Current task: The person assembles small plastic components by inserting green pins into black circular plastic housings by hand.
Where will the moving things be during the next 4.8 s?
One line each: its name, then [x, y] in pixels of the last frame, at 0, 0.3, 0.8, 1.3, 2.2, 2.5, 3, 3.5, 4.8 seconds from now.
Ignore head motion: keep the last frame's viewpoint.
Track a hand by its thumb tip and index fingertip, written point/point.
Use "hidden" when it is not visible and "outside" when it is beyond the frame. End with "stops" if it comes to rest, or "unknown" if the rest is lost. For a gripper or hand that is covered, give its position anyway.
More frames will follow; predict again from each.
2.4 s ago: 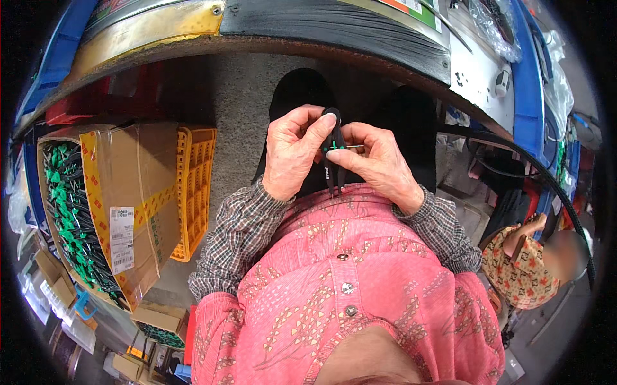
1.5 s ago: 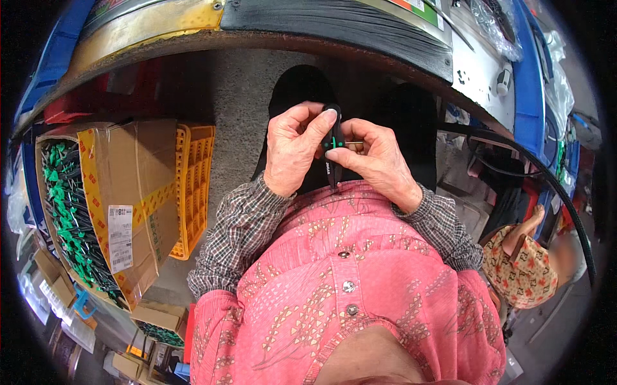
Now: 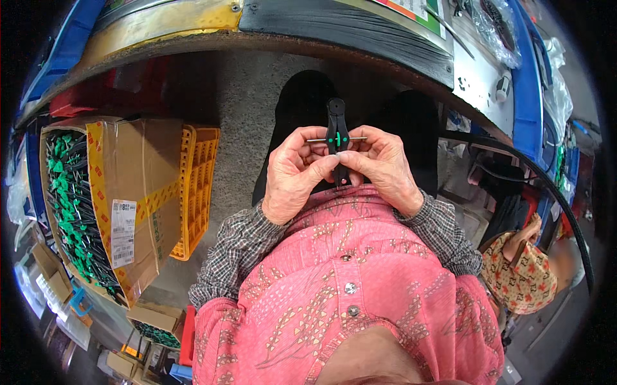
black plastic drawing compass with metal rod and green thumbwheel: [337, 138] [341, 141] [351, 139] [356, 138] [357, 134] [352, 133] [346, 133] [343, 130] [337, 141]
left hand: [335, 160]/[330, 134] [339, 157]/[333, 135] [344, 163]/[339, 141] [349, 160]/[345, 134] [349, 156]/[343, 133] [345, 154]/[341, 134] [340, 155]/[335, 135] [338, 152]/[330, 132] [323, 168]/[318, 147]
right hand: [342, 154]/[341, 148] [344, 150]/[344, 141] [345, 153]/[349, 148] [356, 156]/[353, 144] [360, 157]/[357, 152] [354, 157]/[350, 152] [349, 155]/[343, 151] [346, 152]/[342, 148] [353, 169]/[352, 170]

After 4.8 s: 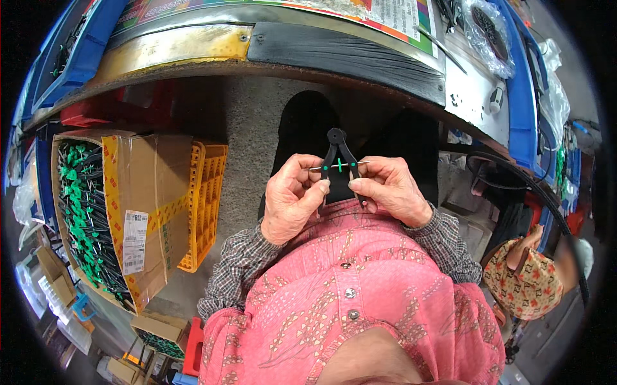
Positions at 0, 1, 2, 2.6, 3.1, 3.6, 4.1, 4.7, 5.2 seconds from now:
black plastic drawing compass with metal rod and green thumbwheel: [338, 159] [348, 158] [350, 158] [354, 157] [355, 159] [356, 156] [359, 157] stops
left hand: [325, 183]/[321, 165] [335, 183]/[336, 168] [334, 177]/[332, 167] unknown
right hand: [353, 184]/[352, 185] [345, 172]/[349, 174] [345, 166]/[347, 164] [349, 171]/[354, 166] [351, 171]/[355, 165] [350, 173]/[354, 164] [355, 182]/[354, 169] [359, 181]/[357, 164] [361, 168]/[357, 161]

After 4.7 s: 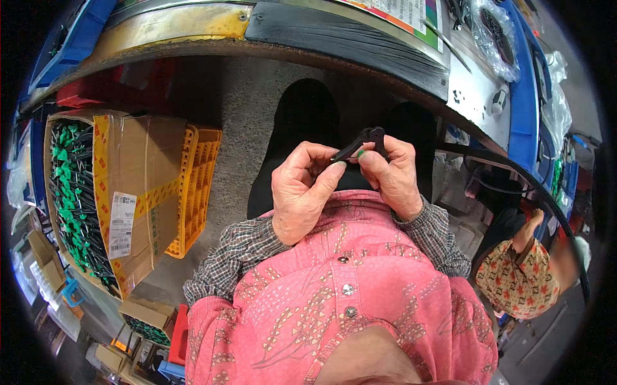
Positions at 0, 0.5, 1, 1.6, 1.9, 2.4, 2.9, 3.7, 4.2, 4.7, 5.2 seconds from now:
black plastic drawing compass with metal rod and green thumbwheel: [361, 146] [362, 148] [364, 147] [367, 158] [363, 159] [357, 152] [359, 153] [355, 151] stops
right hand: [355, 171]/[354, 154] [358, 158]/[354, 151] [357, 165]/[358, 146] [364, 167]/[362, 156] [368, 165]/[359, 157] [360, 159]/[354, 150] [360, 161]/[354, 148] [360, 157]/[352, 149] [359, 158]/[352, 149] [360, 153]/[354, 150] [357, 152]/[355, 147]

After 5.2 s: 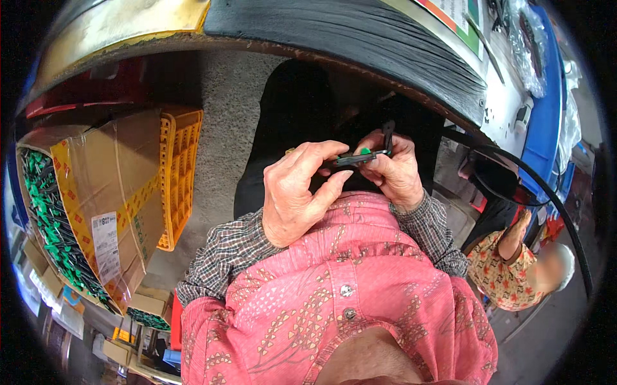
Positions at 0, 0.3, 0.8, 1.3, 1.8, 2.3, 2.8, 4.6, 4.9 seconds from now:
black plastic drawing compass with metal rod and green thumbwheel: [364, 156] [364, 159] [350, 160] [351, 169] [363, 180] [361, 182] [362, 184] [372, 181] [372, 175]
left hand: [342, 175]/[341, 149] [345, 171]/[352, 147] [339, 169]/[346, 157] [344, 182]/[348, 166] [347, 191]/[353, 177] [345, 199]/[348, 184] [346, 197]/[351, 182] [350, 192]/[353, 180] [353, 185]/[355, 173]
right hand: [365, 159]/[362, 151] [359, 166]/[355, 155] [365, 165]/[358, 144] [371, 171]/[370, 156] [378, 181]/[371, 166] [379, 180]/[372, 167] [382, 176]/[382, 160] [388, 184]/[385, 170] [387, 181]/[384, 167]

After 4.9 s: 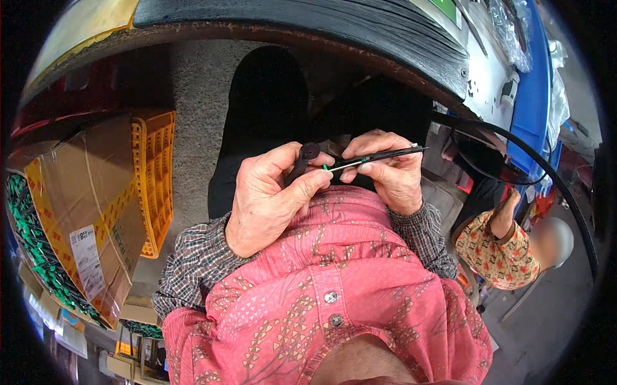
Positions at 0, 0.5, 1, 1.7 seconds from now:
right hand: [362, 168]/[357, 154] [359, 167]/[357, 151] [355, 168]/[356, 153] [347, 169]/[350, 154]

